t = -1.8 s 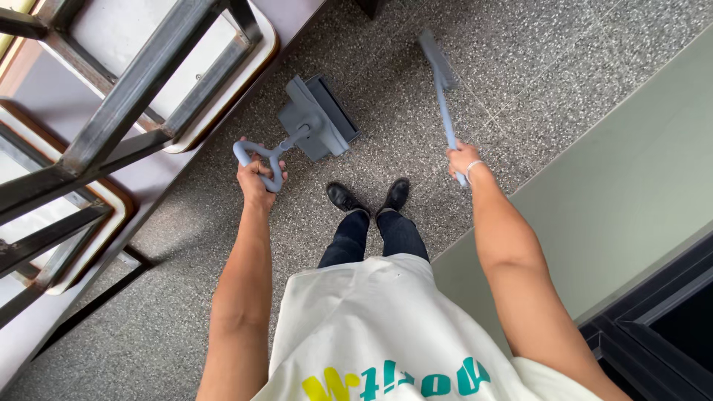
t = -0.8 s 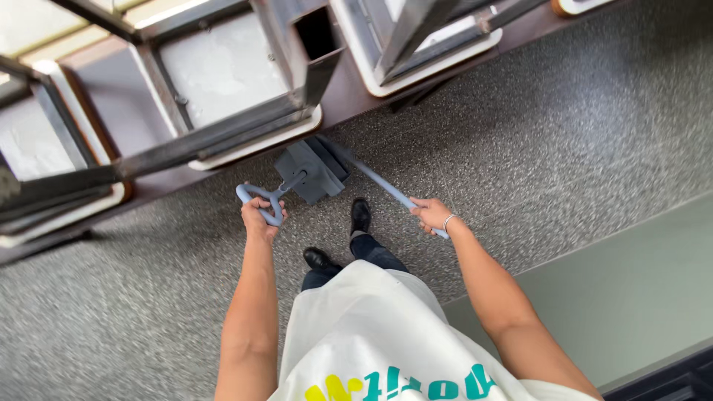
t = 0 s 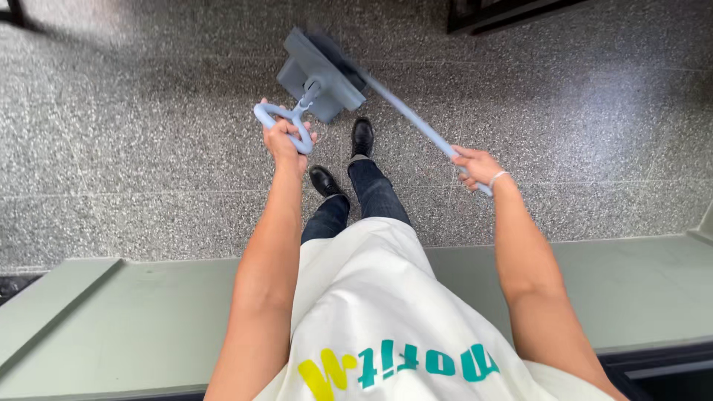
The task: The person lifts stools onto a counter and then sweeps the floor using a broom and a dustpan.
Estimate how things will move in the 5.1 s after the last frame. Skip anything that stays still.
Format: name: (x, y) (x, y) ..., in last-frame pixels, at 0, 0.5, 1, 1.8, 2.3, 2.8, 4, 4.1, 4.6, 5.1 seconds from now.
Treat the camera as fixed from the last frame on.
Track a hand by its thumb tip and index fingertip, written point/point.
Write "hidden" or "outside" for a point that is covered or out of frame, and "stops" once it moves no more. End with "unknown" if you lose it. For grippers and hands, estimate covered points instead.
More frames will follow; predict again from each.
gray long-handled dustpan: (314, 87) (296, 92) (294, 87) (239, 120) (202, 120) (184, 55) (119, 49) (123, 48) (132, 51) (158, 52)
gray broom: (403, 109) (406, 56) (439, 60) (396, 201) (364, 274) (380, 152) (332, 64) (318, 57) (274, 81) (301, 104)
left hand: (293, 133)/(266, 108) (281, 151)/(250, 128) (267, 139)/(239, 103) (194, 143)/(191, 115) (128, 146)/(129, 112) (102, 80)/(96, 55) (86, 92)/(81, 71) (87, 93)/(79, 69) (81, 97)/(72, 65) (98, 80)/(94, 43)
right hand: (454, 165)/(450, 152) (418, 94)/(420, 87) (479, 106)/(476, 92) (386, 290)/(390, 291) (338, 300)/(338, 312) (371, 192)/(361, 212) (333, 91)/(335, 99) (315, 75)/(315, 89) (332, 125)/(332, 123) (316, 143)/(314, 147)

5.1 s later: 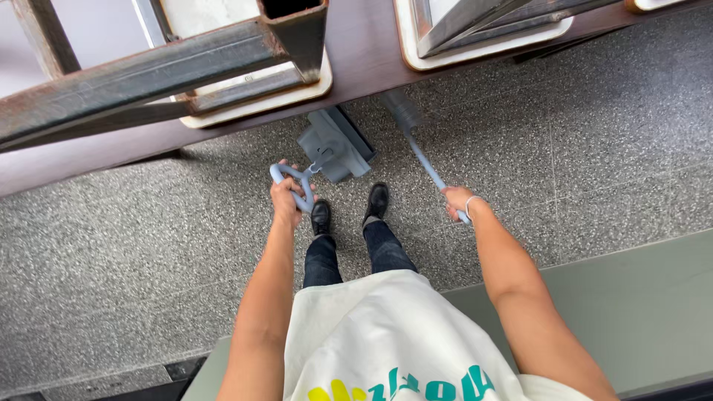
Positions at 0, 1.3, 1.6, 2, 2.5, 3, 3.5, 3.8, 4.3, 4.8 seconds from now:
gray long-handled dustpan: (328, 153) (336, 170) (340, 180) (354, 208) (366, 219) (373, 232) (378, 248) (378, 257) (381, 264) (364, 288)
gray broom: (422, 159) (415, 222) (381, 243) (451, 227) (443, 260) (408, 280) (417, 294) (406, 310) (396, 302) (451, 354)
left hand: (295, 186)/(283, 159) (287, 187)/(296, 157) (293, 184)/(301, 156) (296, 211)/(299, 185) (307, 221)/(312, 194) (323, 230)/(328, 204) (344, 244)/(356, 221) (346, 247)/(357, 223) (346, 255)/(358, 231) (314, 279)/(324, 255)
right hand: (443, 189)/(440, 193) (404, 259)/(403, 259) (398, 285)/(398, 274) (429, 258)/(433, 254) (449, 313)/(450, 300) (423, 326)/(422, 312) (401, 319)/(398, 319) (391, 374)/(396, 361) (379, 340)/(378, 333) (425, 371)/(418, 376)

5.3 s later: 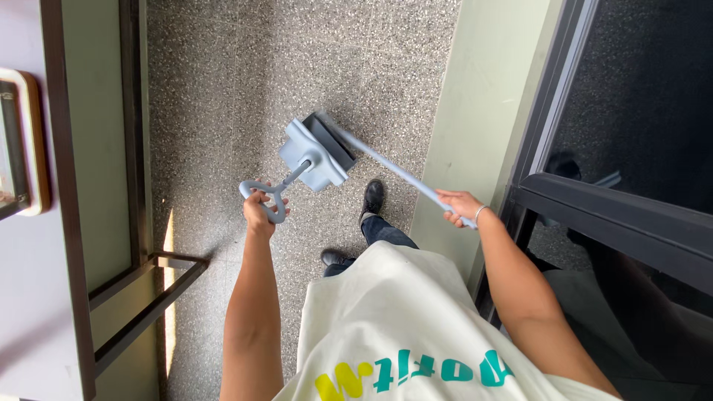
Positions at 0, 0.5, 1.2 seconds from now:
gray long-handled dustpan: (309, 162) (298, 177) (271, 212)
gray broom: (390, 166) (375, 189) (349, 225)
left hand: (264, 200)/(259, 182) (268, 198)/(265, 181) (256, 222)/(256, 203)
right hand: (441, 199)/(435, 191) (400, 217)/(398, 213) (366, 258)/(366, 263)

